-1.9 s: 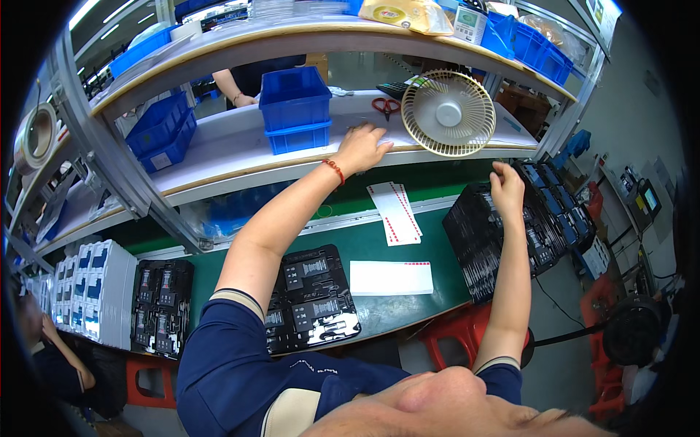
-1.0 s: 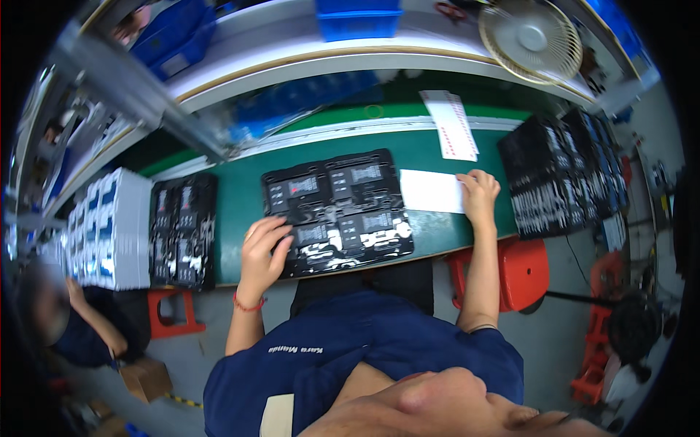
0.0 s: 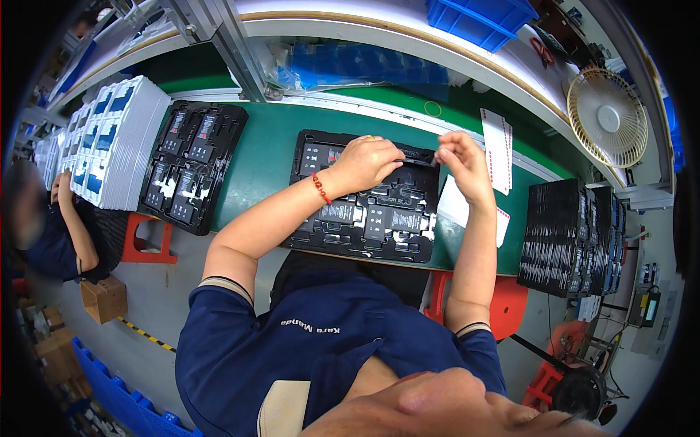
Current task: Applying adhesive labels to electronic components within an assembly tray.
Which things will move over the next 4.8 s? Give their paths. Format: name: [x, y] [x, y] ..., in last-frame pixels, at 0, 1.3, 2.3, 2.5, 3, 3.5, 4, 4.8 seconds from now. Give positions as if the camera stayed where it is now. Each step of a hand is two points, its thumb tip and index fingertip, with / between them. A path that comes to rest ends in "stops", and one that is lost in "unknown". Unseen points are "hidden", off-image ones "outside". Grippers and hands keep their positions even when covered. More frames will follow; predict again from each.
black phone battery: [332, 212] [332, 212] [332, 212] [332, 212] [329, 211] [318, 204] stops
left hand: [398, 164]/[398, 160] [399, 160]/[399, 156] [393, 190]/[392, 176] [388, 188]/[386, 178] [307, 226]/[321, 211] [317, 202]/[318, 195] [324, 205]/[324, 200] [322, 203]/[323, 199]
right hand: [440, 151]/[440, 144] [414, 154]/[417, 143] [496, 212]/[495, 203] [497, 210]/[498, 208] [507, 213]/[507, 215] [397, 172]/[401, 166] [334, 194]/[333, 172] [335, 195]/[338, 174]

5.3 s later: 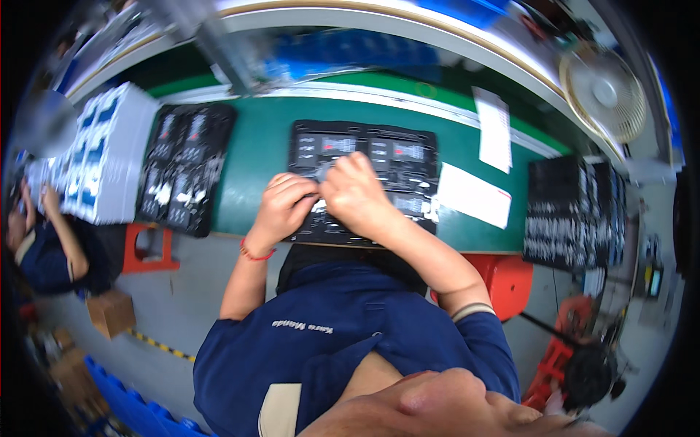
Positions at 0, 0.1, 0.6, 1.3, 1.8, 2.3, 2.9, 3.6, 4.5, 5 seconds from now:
black plastic battery tray: [366, 184] [366, 184] [366, 184] [366, 184] [366, 184] [366, 184] [366, 184] [366, 182] [353, 176] [183, 172]
black phone battery: [398, 152] [398, 152] [398, 152] [398, 152] [398, 152] [398, 152] [398, 152] [398, 152] [391, 146] [167, 148]
black phone battery: [317, 197] [324, 194] [345, 199] [328, 201] [328, 201] [328, 201] [328, 201] [328, 201] [310, 211] [173, 213]
black phone battery: [400, 204] [400, 204] [400, 204] [400, 205] [395, 201] [395, 198] [397, 199] [397, 206] [402, 186] [202, 152]
left hand: [315, 196]/[314, 191] [310, 203]/[313, 197] [324, 223]/[318, 206] [377, 225]/[392, 212] [392, 205]/[394, 202] [393, 203]/[394, 199] [394, 202]/[395, 198] [308, 194]/[293, 173] [298, 183]/[290, 155] [162, 220]/[155, 216]
right hand: [331, 197]/[335, 195] [329, 207]/[333, 192] [498, 200]/[499, 194] [504, 205]/[505, 204] [408, 191]/[405, 173] [405, 196]/[401, 174] [411, 202]/[411, 196] [437, 207]/[446, 192] [455, 180]/[440, 176] [443, 180]/[437, 178]

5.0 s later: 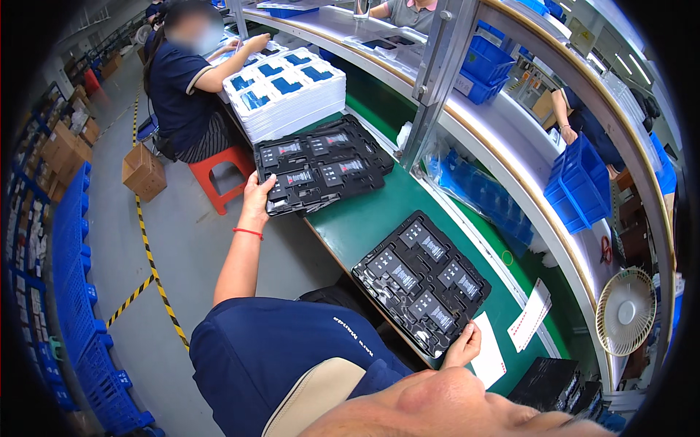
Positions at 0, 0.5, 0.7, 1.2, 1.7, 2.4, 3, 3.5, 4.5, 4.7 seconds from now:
black plastic battery tray: [421, 284] [421, 284] [422, 284] [417, 278] [422, 275] [426, 271] [433, 276] [437, 278] [425, 282] [425, 283]
black phone battery: [291, 180] [288, 153] [292, 153] [286, 150] hidden hidden hidden hidden hidden hidden
black phone battery: [343, 169] [311, 175] [314, 176] [305, 173] hidden hidden hidden hidden hidden hidden
left hand: [275, 176]/[271, 168] [285, 176]/[277, 169] [293, 178]/[278, 170] [284, 172]/[270, 166] [364, 251]/[390, 234] [383, 225]/[393, 217] [393, 231]/[401, 223] [395, 234]/[403, 225] [386, 234]/[395, 226] [384, 235]/[393, 226]

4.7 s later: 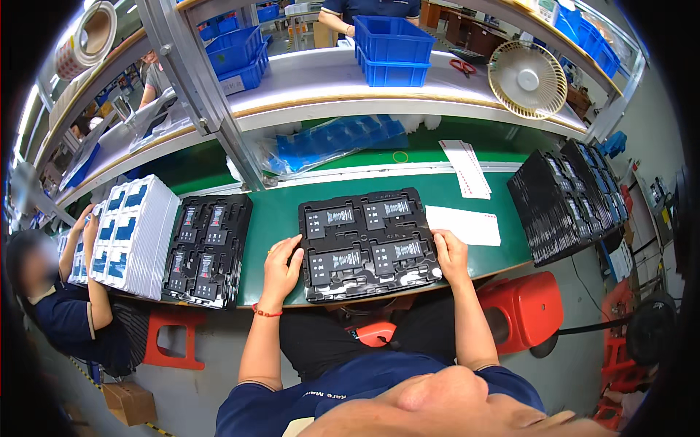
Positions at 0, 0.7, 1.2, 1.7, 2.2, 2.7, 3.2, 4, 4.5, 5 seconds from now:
white label sheet with red tabs: [463, 226] [463, 226] [463, 226] [463, 226] [463, 226] [463, 226] [456, 229] [436, 215] stops
left hand: [301, 250]/[299, 237] [298, 254]/[297, 246] [299, 255]/[298, 247] [300, 254]/[299, 246] [298, 257]/[297, 250] [286, 255]/[288, 249] [283, 258]/[285, 251] [319, 241]/[330, 217] [330, 213]/[327, 209] [331, 213]/[327, 211]
right hand: [436, 235]/[433, 232] [438, 240]/[435, 237] [440, 241]/[436, 238] [440, 239]/[436, 237] [439, 243]/[436, 240] [493, 226]/[494, 220] [486, 225]/[484, 220] [433, 200]/[433, 197] [340, 196]/[335, 189] [335, 204]/[330, 195]

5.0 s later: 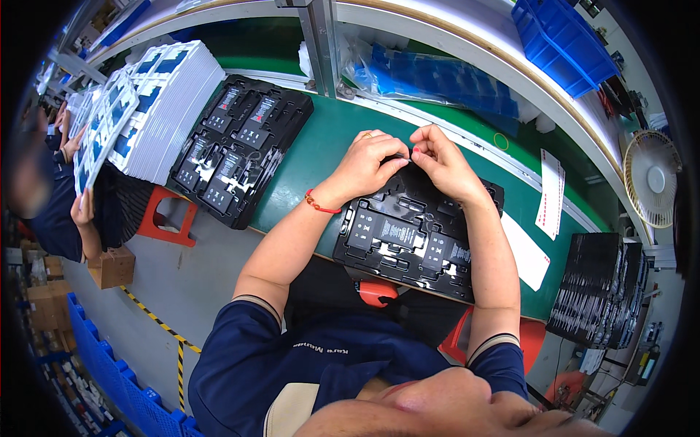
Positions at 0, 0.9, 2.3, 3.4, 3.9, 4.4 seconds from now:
black phone battery: [466, 199] [466, 199] [466, 199] [473, 182] [466, 180] [465, 181]
left hand: [403, 164]/[401, 158] [404, 164]/[403, 160] [386, 152]/[384, 146] [464, 184]/[466, 177] [464, 186]/[466, 179] unknown
right hand: [413, 155]/[412, 141] [421, 156]/[427, 143] [537, 260]/[537, 257] [488, 176]/[490, 169] [476, 178]/[477, 165] [473, 180]/[477, 167]

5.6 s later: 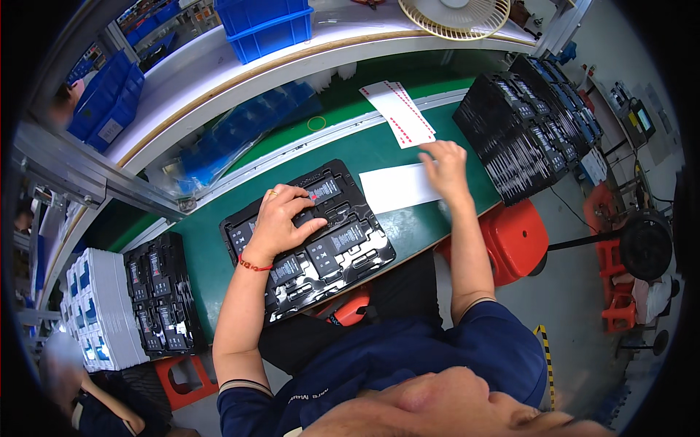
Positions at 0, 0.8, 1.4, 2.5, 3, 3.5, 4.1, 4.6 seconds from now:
left hand: [320, 223]/[310, 205] [315, 216]/[308, 206] [315, 215]/[309, 205] [311, 244]/[310, 234] [331, 273]/[336, 251] [329, 251]/[331, 243] [334, 240]/[330, 238] [335, 239]/[331, 238]
right hand: [418, 159]/[416, 147] [441, 175]/[442, 162] [447, 171]/[447, 167] [450, 182]/[451, 161] [449, 173]/[449, 169] [453, 177]/[454, 175] [338, 223]/[331, 213] [341, 227]/[330, 216]

